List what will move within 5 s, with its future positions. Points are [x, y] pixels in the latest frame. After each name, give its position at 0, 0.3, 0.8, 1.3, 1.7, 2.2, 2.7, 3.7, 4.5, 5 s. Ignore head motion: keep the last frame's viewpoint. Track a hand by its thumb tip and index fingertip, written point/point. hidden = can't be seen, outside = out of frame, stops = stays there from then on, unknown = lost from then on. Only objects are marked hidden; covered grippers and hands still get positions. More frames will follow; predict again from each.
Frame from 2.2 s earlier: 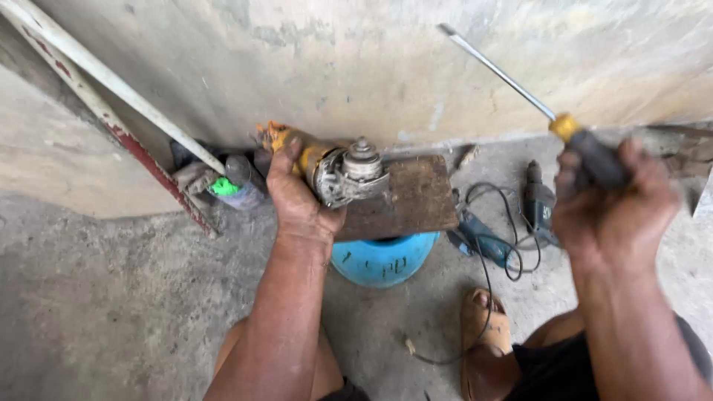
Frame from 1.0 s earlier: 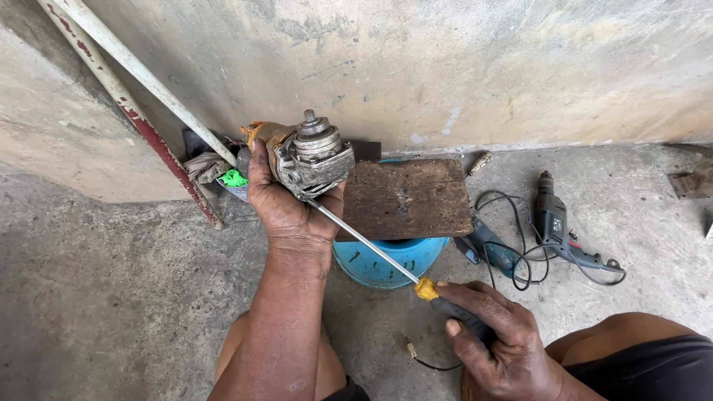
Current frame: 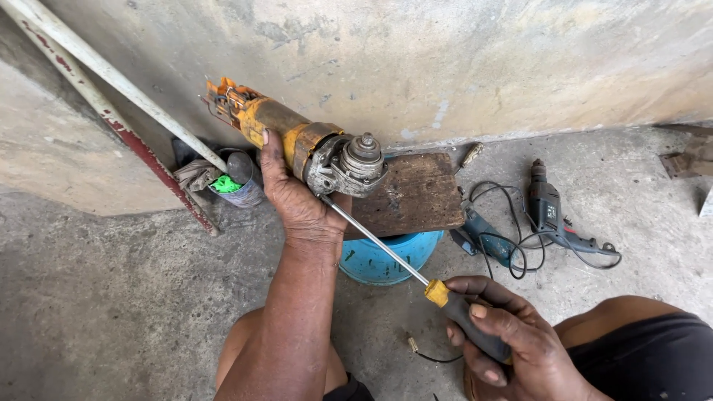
orange angle grinder with metal gear head: [301, 143] [327, 149] [329, 148] [335, 145] [336, 149] [338, 145] [350, 143] [300, 131] [295, 135] [291, 144]
long screwdriver with yellow and black handle: [431, 287] [435, 303] [433, 320] [440, 314] [443, 319] [447, 313] [460, 298] [437, 266] [439, 268] [449, 251]
left hand: [269, 134]/[288, 117] [295, 140]/[319, 126] [291, 144]/[316, 122] [298, 140]/[326, 121] [299, 144]/[327, 128] [315, 137]/[337, 126] [339, 138]/[330, 120] [307, 135]/[259, 114] [301, 141]/[261, 118] [292, 141]/[283, 125]
right hand: [475, 312]/[454, 285] [464, 345]/[454, 307] [465, 358]/[453, 322] [482, 341]/[462, 315] [476, 356]/[463, 320] [472, 351]/[460, 317] [471, 342]/[469, 302] [438, 292]/[460, 275] [433, 296]/[444, 270] [449, 266]/[453, 247]

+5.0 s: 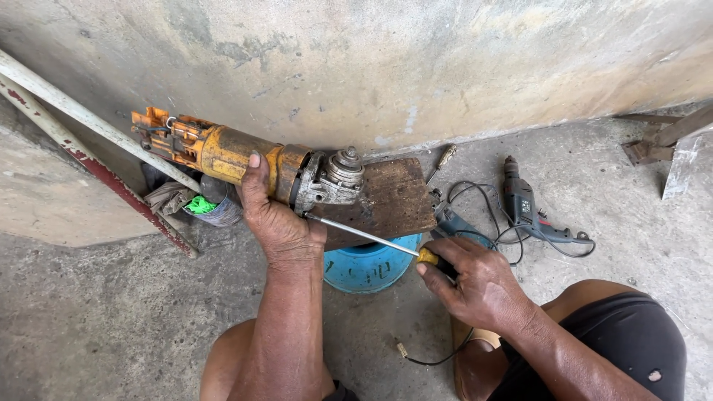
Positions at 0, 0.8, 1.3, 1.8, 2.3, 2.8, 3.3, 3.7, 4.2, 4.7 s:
orange angle grinder with metal gear head: [254, 162] [268, 171] [287, 178] [303, 173] [298, 177] [284, 180] [295, 177] [295, 175] [296, 176] [259, 188]
long screwdriver with yellow and black handle: [421, 255] [432, 231] [405, 223] [403, 208] [402, 208] [414, 203] [401, 205] [397, 207] [401, 210] [441, 168]
small dark screw: [309, 215] [324, 207] hidden hidden hidden hidden hidden hidden hidden hidden
left hand: [254, 159]/[246, 143] [270, 148]/[278, 147] [299, 154]/[306, 153] [332, 144]/[287, 162] [315, 148]/[280, 180] [304, 145]/[278, 173] [315, 142]/[281, 178] [317, 150]/[284, 170] [316, 141]/[288, 168] [264, 165]/[262, 160]
right hand: [422, 270]/[425, 251] [425, 236]/[436, 224] [379, 223]/[376, 222] [376, 199]/[373, 202] [370, 197]/[370, 201] [380, 197]/[380, 195] [365, 199]/[368, 204] [364, 198]/[367, 214] [372, 205]/[374, 200] [423, 170]/[424, 163]

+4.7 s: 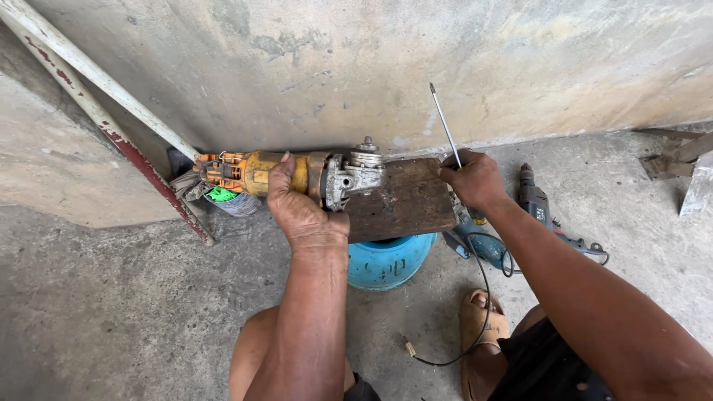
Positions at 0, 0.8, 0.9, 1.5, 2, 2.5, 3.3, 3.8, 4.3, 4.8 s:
orange angle grinder with metal gear head: [292, 176] [303, 172] [302, 172] [315, 165] [315, 167] [314, 163] [317, 159] [341, 138] [323, 155] [314, 151]
long screwdriver with yellow and black handle: [461, 170] [464, 175] [471, 173] [450, 293] [428, 293] [425, 302] [423, 305] [452, 288] [445, 278] [464, 248]
left hand: [299, 154]/[296, 149] [292, 149]/[301, 151] [290, 149]/[301, 150] [287, 152]/[306, 141] [282, 155]/[304, 142] [279, 155]/[300, 137] [285, 155]/[306, 138] [339, 159]/[359, 138] [297, 151]/[320, 137] [303, 149]/[317, 134]
right hand: [443, 171]/[444, 165] [444, 168]/[448, 166] [451, 163]/[457, 161] [454, 322]/[446, 285] [434, 316]/[424, 284] [437, 320]/[420, 291] [444, 320]/[419, 297] [453, 309]/[448, 275] [463, 298]/[447, 263] [474, 267]/[473, 251]

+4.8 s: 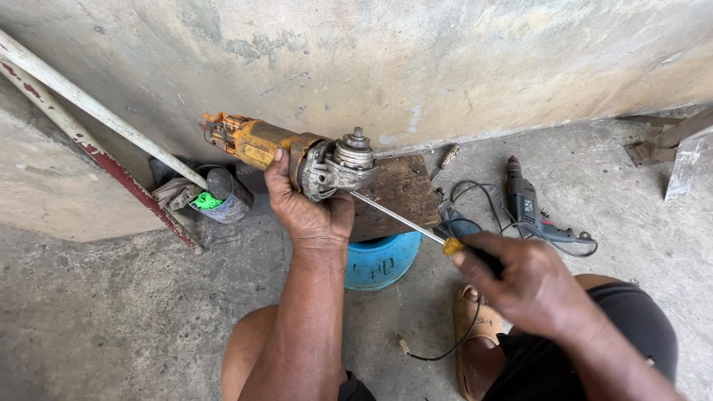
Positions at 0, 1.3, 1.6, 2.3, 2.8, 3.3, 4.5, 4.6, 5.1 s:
orange angle grinder with metal gear head: [292, 154] [281, 140] [275, 141] [276, 141] [276, 140] [268, 141] [265, 164] stops
long screwdriver with yellow and black handle: [448, 244] [431, 248] [428, 260] [427, 259] [427, 257] [424, 256] [427, 226] [430, 225] [431, 221]
left hand: [281, 152]/[295, 136] [294, 160]/[296, 135] [287, 163]/[302, 139] [303, 172]/[282, 131] [301, 168]/[280, 132] [290, 164]/[282, 137] [272, 150]/[278, 146] stops
right hand: [458, 262]/[458, 246] [432, 266]/[436, 237] [435, 265]/[440, 284] [427, 267]/[437, 287] [434, 263]/[428, 279] [426, 275]/[432, 266] [429, 242]/[435, 222] [431, 241]/[437, 217] [427, 233]/[435, 211]

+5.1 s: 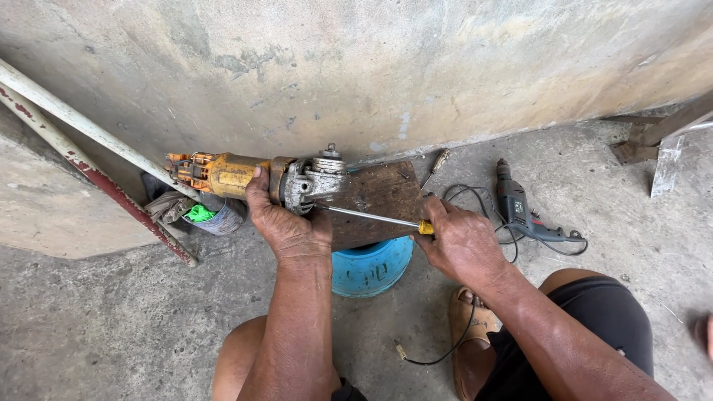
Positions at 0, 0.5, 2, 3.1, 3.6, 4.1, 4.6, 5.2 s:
orange angle grinder with metal gear head: [258, 178] [268, 187] [318, 179] [311, 186] [303, 186] stops
long screwdriver with yellow and black handle: [421, 226] [426, 211] [381, 221] stops
left hand: [260, 159]/[270, 154] [257, 164]/[273, 161] [308, 181]/[312, 162] [298, 161]/[314, 162] [297, 167]/[311, 164] [294, 165]/[314, 162] [298, 168]/[315, 163] [300, 168]/[315, 162]
right hand: [417, 238]/[424, 216] [428, 214]/[418, 209] [370, 216]/[367, 208] [356, 205]/[362, 211] [350, 205]/[353, 211] [366, 207]/[365, 218] [361, 210]/[368, 217] [364, 214]/[368, 228]

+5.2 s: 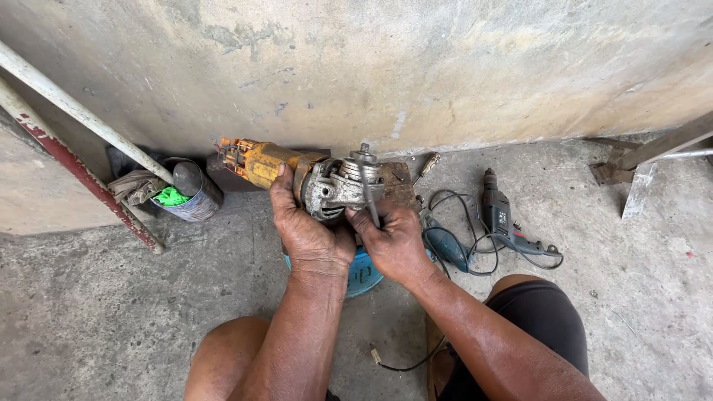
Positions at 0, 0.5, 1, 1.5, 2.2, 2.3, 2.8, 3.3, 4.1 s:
orange angle grinder with metal gear head: [296, 175] [283, 176] [264, 178] [261, 174] [266, 152] [263, 152] [252, 151] [250, 157] [260, 167]
long screwdriver with yellow and black handle: [378, 224] [417, 205] [432, 173] [436, 172] [468, 259] [426, 310] [392, 337] [392, 346] [401, 262]
left hand: [293, 158]/[310, 153] [267, 161]/[286, 159] [253, 160]/[271, 160] [254, 159]/[272, 160] [284, 155]/[282, 150] [283, 159]/[276, 147] [280, 170]/[267, 144] [264, 178]/[264, 158] [262, 181]/[265, 161]
right hand: [356, 213]/[358, 228] [383, 205]/[387, 201] [405, 176]/[409, 169] [410, 172]/[413, 162] [451, 311]/[427, 237] [408, 354]/[396, 300] [401, 357]/[377, 322] [400, 373]/[384, 330] [393, 268]/[394, 269]

